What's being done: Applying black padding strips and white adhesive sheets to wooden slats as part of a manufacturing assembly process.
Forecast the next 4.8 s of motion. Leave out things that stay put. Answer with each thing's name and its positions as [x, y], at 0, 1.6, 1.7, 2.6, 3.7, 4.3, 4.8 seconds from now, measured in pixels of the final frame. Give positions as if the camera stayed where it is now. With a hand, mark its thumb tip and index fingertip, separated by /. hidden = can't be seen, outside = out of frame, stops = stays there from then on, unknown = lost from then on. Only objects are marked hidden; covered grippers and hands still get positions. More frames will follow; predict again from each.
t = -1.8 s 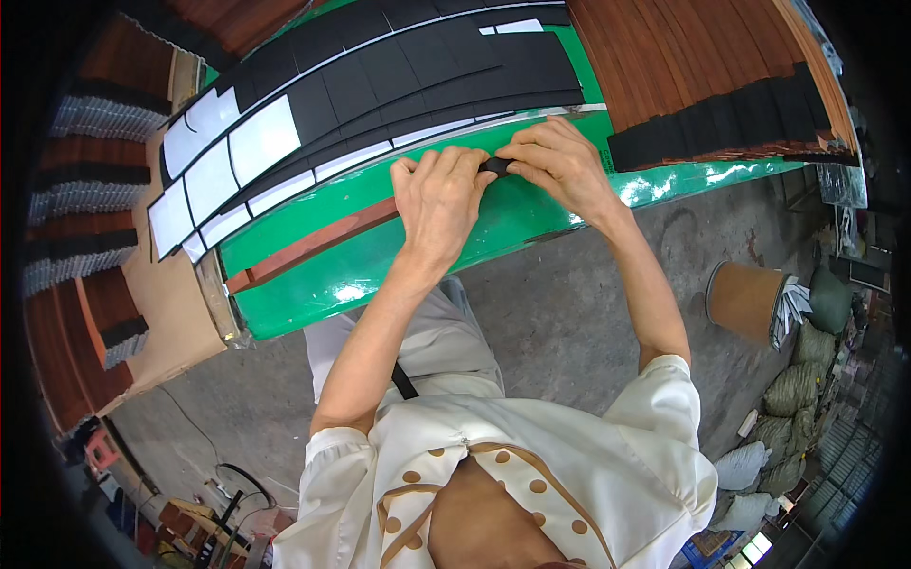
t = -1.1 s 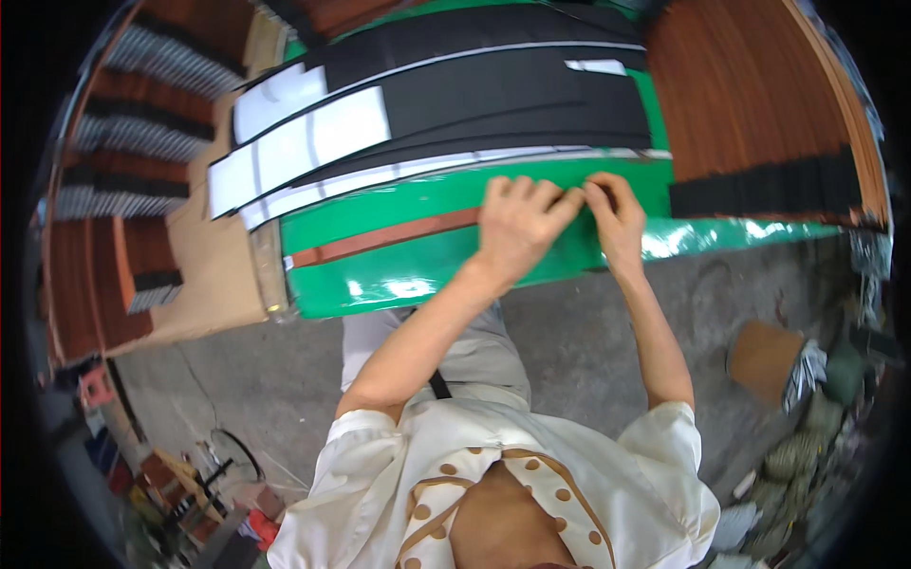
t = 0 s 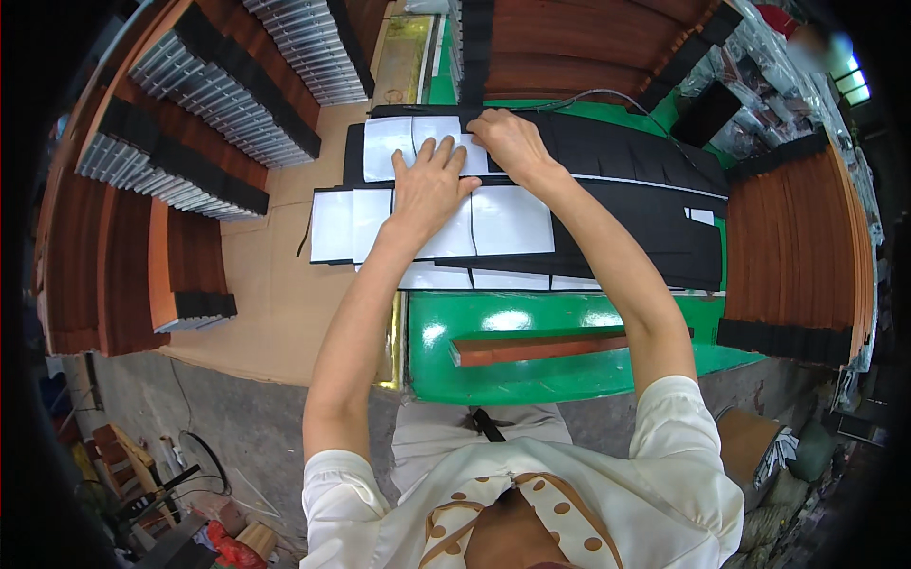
black padding strip: hidden [444, 220] [444, 220] [493, 405] [480, 333] stops
left hand: [473, 183]/[459, 151] [387, 291]/[392, 276] [382, 300]/[388, 286] [477, 427]/[472, 415] [466, 350]/[459, 332] [463, 350]/[456, 332] [460, 347]/[463, 336]
right hand: [477, 140]/[474, 130] [461, 222]/[450, 206] [459, 225]/[448, 209] [508, 423]/[499, 408] [488, 353]/[484, 337] [487, 355]/[481, 337] [497, 357]/[500, 335]

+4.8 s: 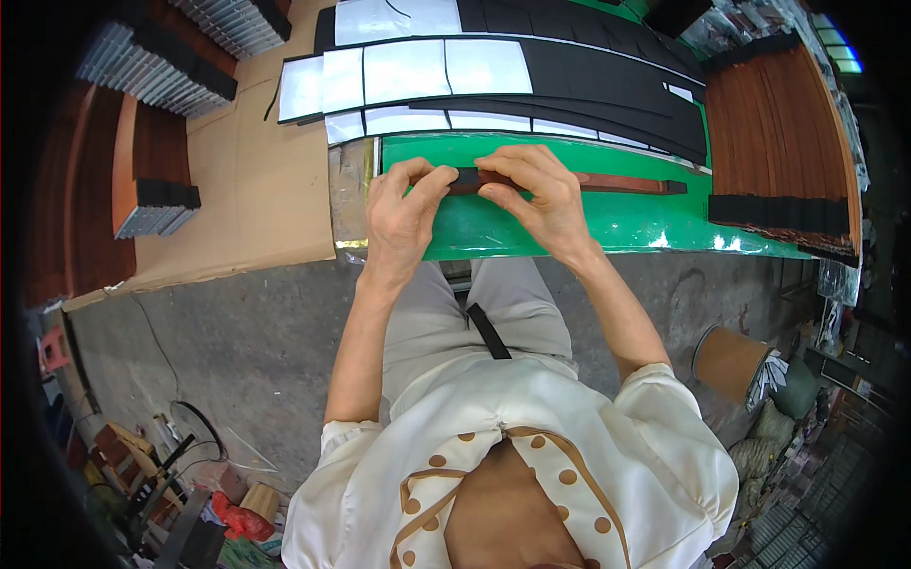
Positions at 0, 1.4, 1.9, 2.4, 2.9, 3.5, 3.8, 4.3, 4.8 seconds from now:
reddish-brown wooden slat: [584, 182] [564, 175] [558, 183] [548, 193] stops
reddish-brown wooden slat: hidden hidden [62, 190] [62, 190] [71, 166] [89, 227] [415, 37] [564, 174] [553, 175]
black padding strip: [464, 181] [435, 185] hidden hidden hidden hidden hidden hidden hidden
left hand: [441, 189]/[444, 170] [415, 187]/[408, 170] [445, 222]/[442, 196] [123, 243]/[103, 237] [87, 221]/[71, 229] [201, 310]/[211, 268] [476, 262]/[465, 223] [443, 190]/[431, 148] [408, 104]/[400, 71]
right hand: [483, 193]/[484, 165] [697, 177]/[692, 167] [661, 204]/[663, 197] [680, 196]/[682, 184] [626, 176]/[616, 166] [473, 193]/[455, 162] [515, 188]/[502, 129] [609, 184]/[608, 165] [601, 111]/[592, 89]

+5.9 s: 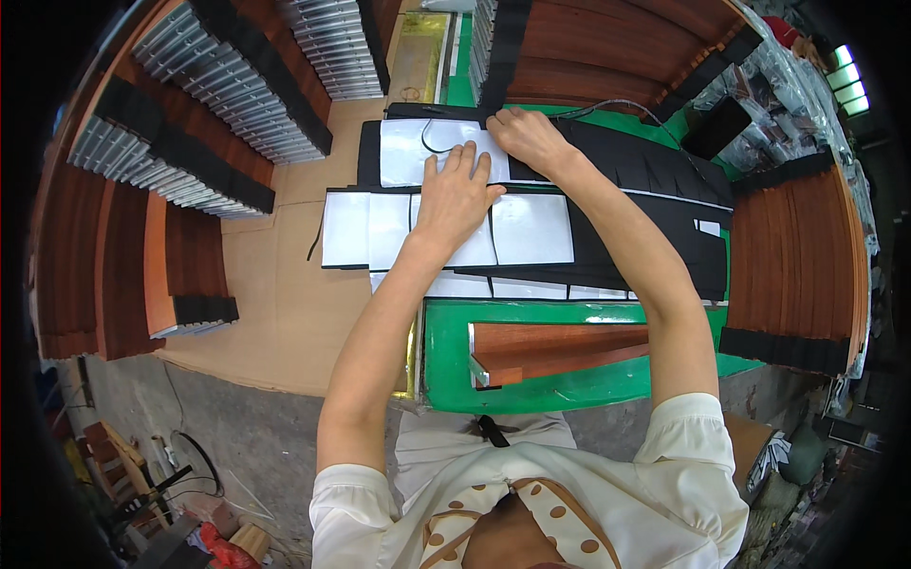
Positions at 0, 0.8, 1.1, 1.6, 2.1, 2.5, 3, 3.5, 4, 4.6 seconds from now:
black padding strip: [487, 117] [513, 111] [540, 213] [550, 439] [532, 436] [510, 374] stops
left hand: [498, 190]/[484, 156] [499, 185]/[488, 152] [497, 217]/[495, 203] [526, 433]/[527, 424] [502, 431]/[502, 413] [492, 370]/[484, 344] [492, 369]/[486, 348] [484, 366]/[495, 354] [468, 353]/[474, 329] [527, 270]/[551, 254]
right hand: [504, 134]/[502, 130] [526, 118]/[523, 115] [573, 221]/[577, 213] [571, 427]/[568, 425] [541, 426]/[541, 415] [520, 371]/[520, 352] [515, 371]/[513, 354] [510, 375]/[510, 357] [588, 316]/[584, 294] [585, 259]/[571, 246]

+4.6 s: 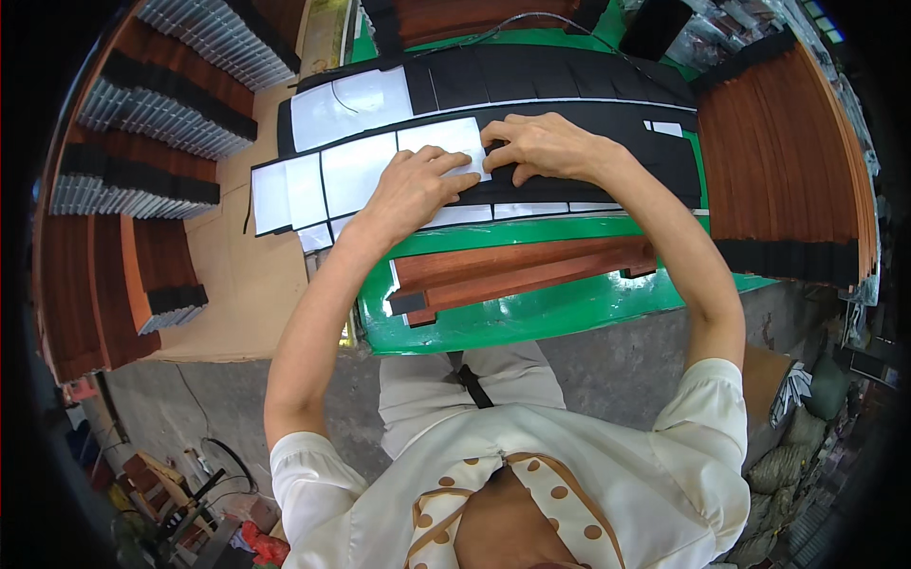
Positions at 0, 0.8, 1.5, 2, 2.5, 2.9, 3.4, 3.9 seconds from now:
black padding strip: hidden hidden hidden hidden [499, 172] [589, 125] [633, 254] [646, 321]
left hand: [452, 200]/[474, 179] [457, 195]/[485, 178] [460, 199]/[481, 177] [441, 194]/[468, 172] [448, 199]/[473, 176] [443, 192]/[468, 165] [606, 286]/[613, 255] [618, 325]/[636, 317]
right hand: [514, 178]/[494, 166] [528, 178]/[496, 169] [518, 180]/[501, 155] [504, 174]/[486, 156] [511, 181]/[495, 166] [573, 123]/[575, 109] [672, 276]/[659, 239] [669, 316]/[679, 301]

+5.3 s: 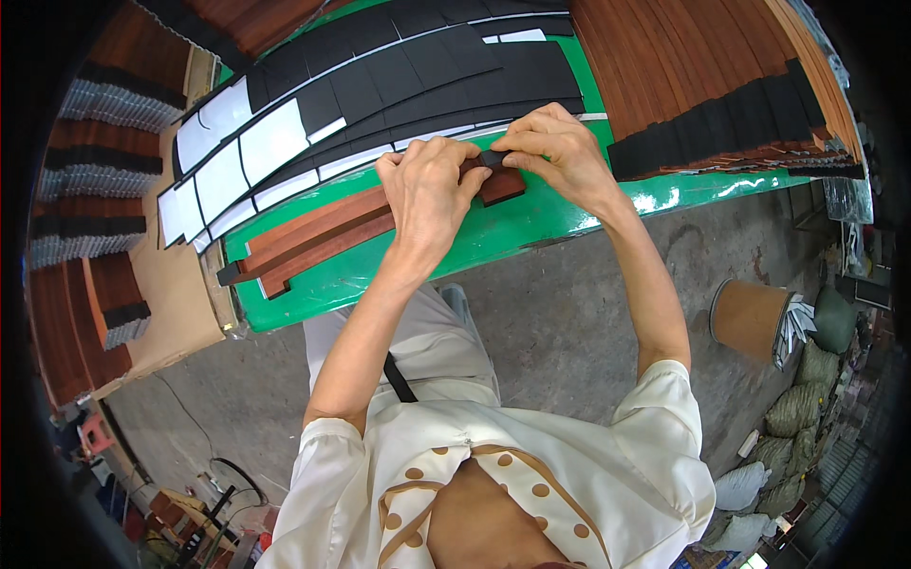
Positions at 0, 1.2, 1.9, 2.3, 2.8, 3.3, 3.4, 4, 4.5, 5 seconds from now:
reddish-brown wooden slat: [367, 218] [370, 220] [371, 219] [372, 218] [371, 211] [389, 189] [365, 197] [384, 198] [369, 215] [369, 215]
black padding strip: [491, 159] [507, 156] [513, 156] [516, 155] [524, 155] [530, 146] [530, 146] hidden hidden hidden
left hand: [484, 173]/[472, 155] [480, 173]/[491, 157] [481, 173]/[491, 158] [482, 173]/[492, 156] [490, 174]/[503, 160] [225, 287]/[221, 270] [225, 274]/[236, 263] [283, 293]/[265, 276] [95, 369]/[84, 373] [88, 347]/[80, 352]
right hand: [508, 163]/[501, 147] [518, 136]/[515, 121] [531, 159]/[529, 140] [539, 158]/[538, 130] [534, 127]/[534, 103] [558, 131]/[551, 125] [552, 135]/[546, 131] [560, 166]/[564, 154] [534, 145]/[528, 129] [423, 193]/[401, 188]

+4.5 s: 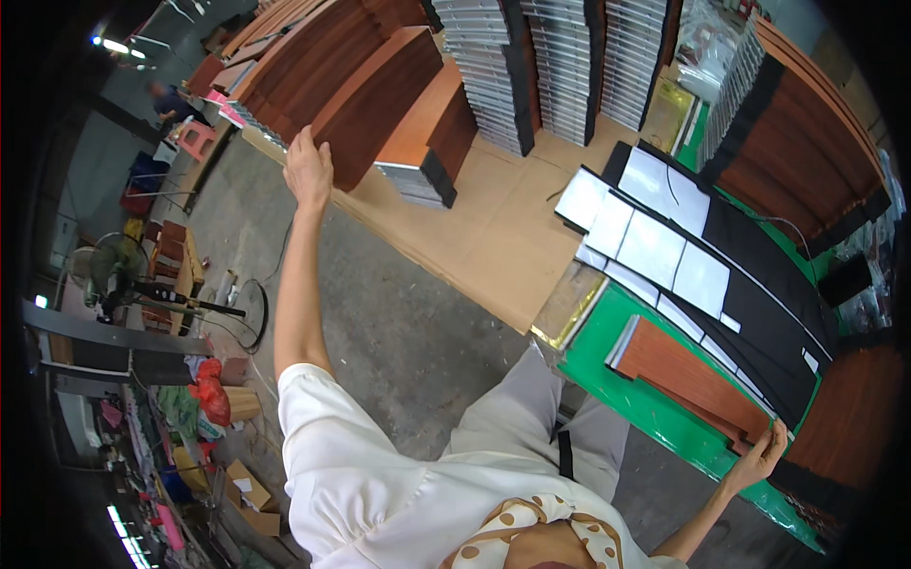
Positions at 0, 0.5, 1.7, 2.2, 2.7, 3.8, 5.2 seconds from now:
reddish-brown wooden slat: [359, 78] [370, 65] [710, 385] [701, 390] stops
black padding strip: hidden hidden hidden hidden [703, 239] [703, 241] [732, 247]
left hand: [325, 143]/[308, 127] [341, 121]/[323, 109] [629, 346]/[636, 326] [649, 274]/[665, 250] [685, 266]/[689, 237] [686, 264]/[688, 235] [682, 252]/[696, 231]
right hand: [770, 435]/[776, 425] [729, 415]/[729, 404] [734, 410]/[744, 396] [764, 350]/[767, 335] [711, 248]/[711, 242] [709, 245]/[708, 234] [737, 254]/[736, 254]

